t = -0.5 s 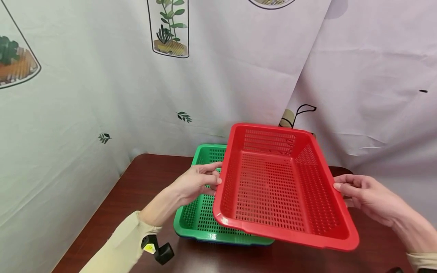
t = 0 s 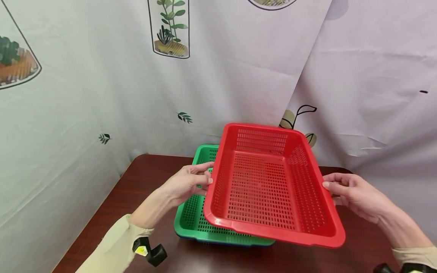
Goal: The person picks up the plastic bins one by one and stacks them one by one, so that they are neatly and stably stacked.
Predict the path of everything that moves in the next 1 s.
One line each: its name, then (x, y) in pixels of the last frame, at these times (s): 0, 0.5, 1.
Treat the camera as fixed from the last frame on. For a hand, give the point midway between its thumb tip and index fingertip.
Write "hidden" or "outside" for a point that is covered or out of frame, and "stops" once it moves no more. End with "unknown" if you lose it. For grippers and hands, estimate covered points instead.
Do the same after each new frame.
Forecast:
red plastic basket: (268, 184) (261, 182) (252, 182)
left hand: (213, 172) (205, 172) (198, 173)

